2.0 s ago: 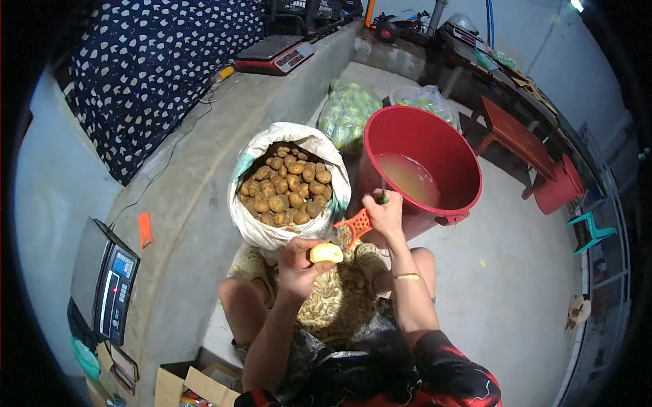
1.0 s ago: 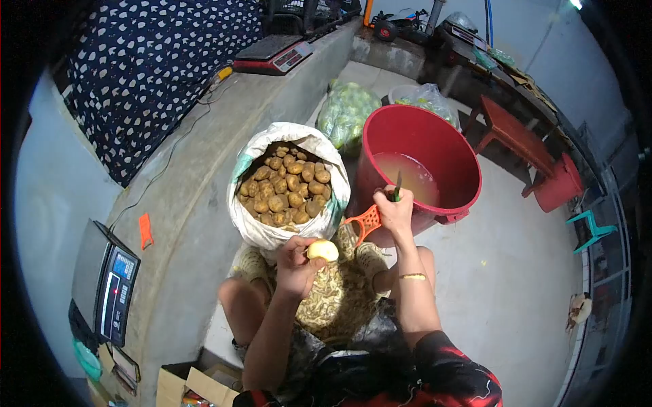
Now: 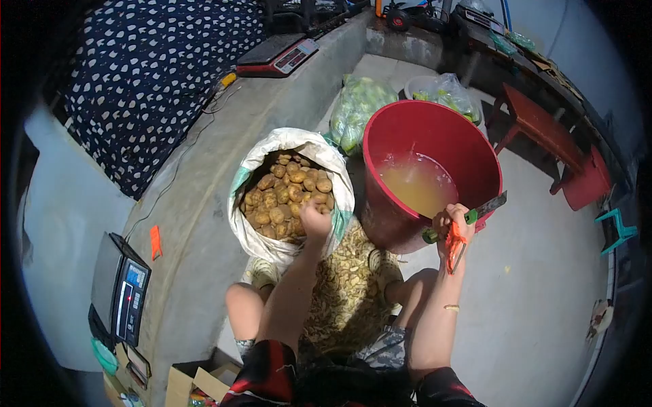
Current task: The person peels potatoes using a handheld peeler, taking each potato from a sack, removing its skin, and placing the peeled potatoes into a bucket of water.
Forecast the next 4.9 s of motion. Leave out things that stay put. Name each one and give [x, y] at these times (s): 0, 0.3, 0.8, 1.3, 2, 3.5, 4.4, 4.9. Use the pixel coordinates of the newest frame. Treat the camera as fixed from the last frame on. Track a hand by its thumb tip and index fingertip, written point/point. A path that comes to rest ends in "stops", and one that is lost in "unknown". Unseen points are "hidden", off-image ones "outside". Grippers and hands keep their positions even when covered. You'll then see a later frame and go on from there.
orange peeler: [453, 244] [442, 244] [438, 244] [426, 243] [430, 249] [424, 250] [355, 239] [308, 263]
green-handled knife: [469, 217] [459, 213] [456, 213] [446, 210] [454, 217] [448, 218] [384, 223] [333, 246]
potato: hidden hidden hidden hidden hidden hidden [309, 207] [296, 259]
left hand: [328, 209]/[323, 204] [321, 201]/[309, 188] [290, 186]/[279, 172] [312, 206]/[307, 194] [312, 187]/[307, 186] [303, 176]/[308, 178] [299, 190]/[310, 188] [280, 246]/[295, 239]
right hand: [449, 206]/[451, 222] [438, 204]/[440, 220] [435, 205]/[442, 221] [425, 206]/[430, 220] [432, 210]/[440, 226] [428, 214]/[435, 230] [361, 235]/[376, 231] [307, 266]/[324, 244]

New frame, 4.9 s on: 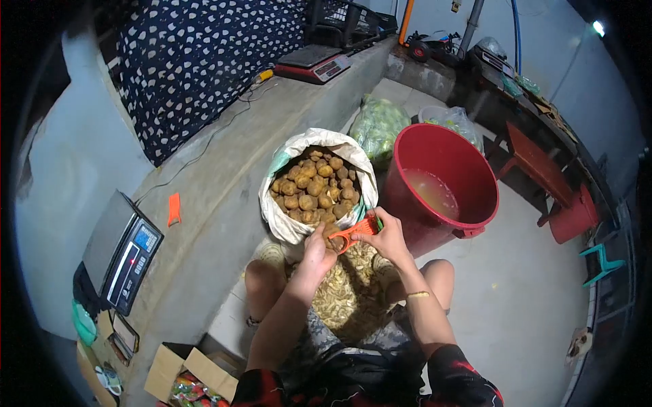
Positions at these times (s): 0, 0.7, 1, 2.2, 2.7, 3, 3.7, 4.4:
orange peeler: [354, 234] [346, 236] [373, 217] [344, 243] [347, 246] [357, 243] [355, 248] [376, 228]
green-handled knife: [378, 221] [372, 223] [403, 204] [371, 232] [377, 236] [389, 235] [384, 236] [404, 213]
potato: [332, 236] [330, 241] [335, 253] [329, 241] [332, 247] [333, 249] [340, 254] [340, 257]
left hand: [321, 222]/[333, 219] [319, 223]/[329, 224] [332, 231]/[338, 234] [316, 223]/[327, 223] [327, 229]/[335, 230] [326, 231]/[334, 232] [337, 236]/[345, 239] [339, 242]/[344, 244]
right hand: [354, 236]/[370, 219] [344, 242]/[358, 220] [372, 219]/[384, 203] [347, 244]/[358, 225] [351, 247]/[359, 229] [357, 244]/[368, 229] [357, 249]/[369, 228] [375, 224]/[389, 211]

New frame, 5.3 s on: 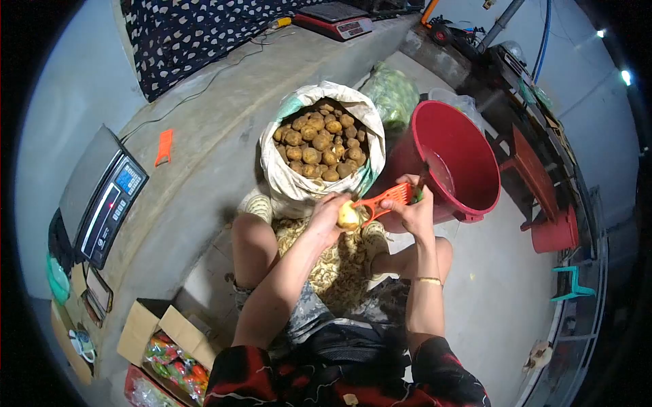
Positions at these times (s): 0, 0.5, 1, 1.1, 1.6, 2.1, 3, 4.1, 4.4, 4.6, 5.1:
orange peeler: [384, 201] [392, 198] [369, 217] [370, 213] [373, 214] [401, 205] [402, 194] [395, 207] [396, 197] [379, 201] [384, 195]
green-handled knife: [420, 187] [432, 191] [365, 215] [379, 206] [398, 211] [440, 189] [435, 182] [436, 193] [431, 186] [410, 189] [418, 188]
potato: [349, 215] [357, 199] [357, 197] [357, 200] [351, 191] [362, 208] [364, 214] [363, 204] [341, 198] [342, 209] [347, 211]
left hand: [345, 193]/[350, 196] [362, 217]/[361, 182] [361, 217]/[356, 181] [359, 222]/[356, 184] [352, 211]/[346, 175] [359, 228]/[365, 193] [361, 234]/[368, 198] [355, 211]/[364, 191] [336, 184]/[348, 186] [337, 189]/[343, 200] [345, 195]/[348, 202]
right hand: [382, 203]/[398, 186] [394, 197]/[410, 183] [375, 226]/[376, 207] [381, 213]/[384, 199] [377, 216]/[389, 194] [398, 205]/[414, 188] [401, 193]/[417, 181] [395, 206]/[413, 189] [398, 195]/[412, 184] [380, 198]/[395, 187] [386, 194]/[401, 184]

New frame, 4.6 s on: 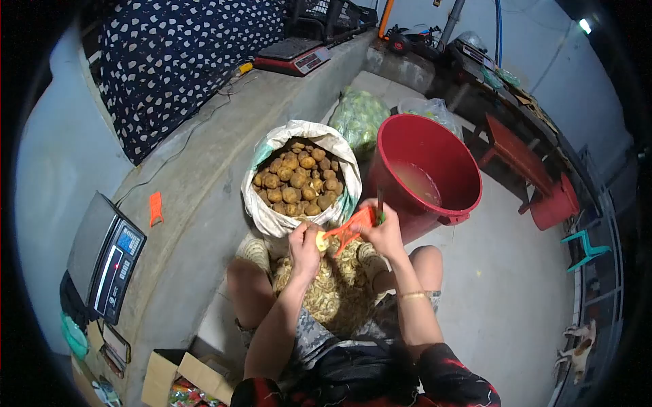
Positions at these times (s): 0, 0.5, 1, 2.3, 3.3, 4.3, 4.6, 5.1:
orange peeler: [351, 227] [356, 221] [346, 227] [387, 215] [449, 202] [411, 196] [390, 207] [342, 244]
green-handled knife: [379, 210] [388, 207] [375, 206] [422, 201] [466, 213] [436, 195] [417, 198] [355, 230]
potato: hidden hidden hidden hidden hidden [331, 163] [331, 185] [322, 221]
left hand: [312, 223]/[319, 232] [320, 228]/[323, 234] [308, 222]/[319, 228] [321, 227]/[333, 238] [411, 194]/[409, 186] [333, 165]/[329, 153] [322, 178]/[327, 177] [331, 235]/[319, 208]
right hand: [352, 224]/[364, 211] [358, 219]/[370, 206] [348, 222]/[358, 209] [391, 212]/[404, 201] [454, 201]/[458, 200] [415, 192]/[422, 190] [394, 204]/[404, 195] [354, 240]/[360, 225]

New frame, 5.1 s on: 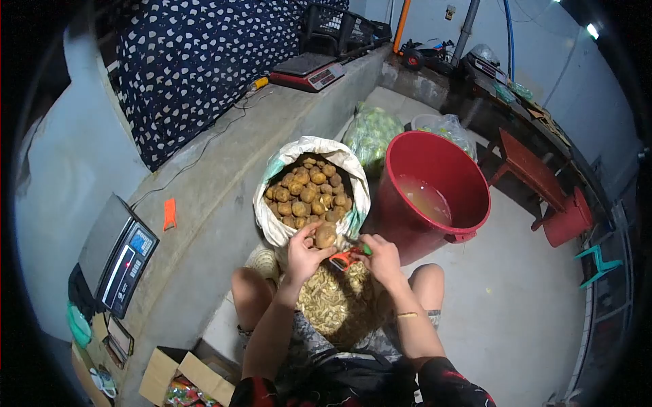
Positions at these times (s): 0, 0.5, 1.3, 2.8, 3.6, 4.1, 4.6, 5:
orange peeler: [344, 258] [335, 264] [334, 262] [333, 263] [359, 252] [362, 253] [374, 236] [366, 245]
green-handled knife: [358, 245] [339, 255] [342, 252] [340, 253] [383, 236] [388, 232] [402, 219] [391, 224]
potato: [325, 235] [331, 243] [331, 243] [331, 240] [326, 241] [342, 260] stops
left hand: [334, 249]/[323, 222] [336, 256]/[327, 234] [331, 248]/[326, 232] [331, 252]/[326, 229] [330, 255]/[321, 228] [343, 279]/[342, 246] [341, 275]/[343, 246] [343, 272]/[340, 244]
right hand: [357, 255]/[362, 240] [352, 257]/[345, 246] [344, 259]/[347, 247] [342, 261]/[348, 249] [364, 251]/[369, 239] [360, 256]/[368, 237] [371, 239]/[383, 224] [363, 246]/[373, 231]

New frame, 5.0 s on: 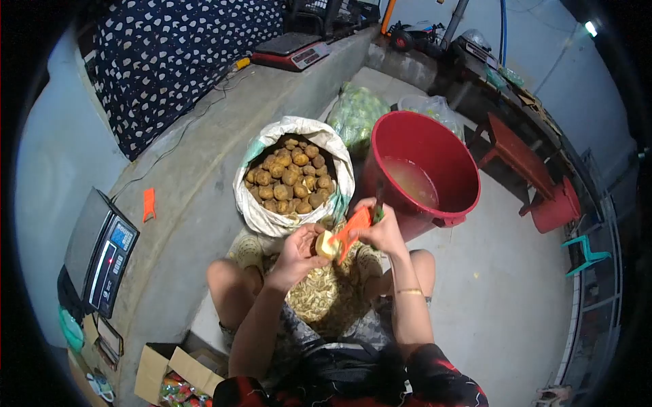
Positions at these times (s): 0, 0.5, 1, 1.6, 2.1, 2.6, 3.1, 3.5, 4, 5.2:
orange peeler: [350, 231] [350, 233] [351, 229] [349, 228] [346, 229] [354, 222] [355, 221] [354, 216] [357, 214] [355, 222]
green-handled knife: [378, 209] [382, 211] [385, 208] [381, 205] [379, 206] [386, 203] stops
right hand: [348, 233]/[359, 217] [349, 234]/[360, 215] [349, 230]/[362, 212] [349, 226]/[361, 207] [345, 230]/[357, 211] [351, 226]/[363, 205] [351, 224]/[366, 206] [349, 221]/[364, 203] [354, 213]/[369, 199] [352, 222]/[366, 204]

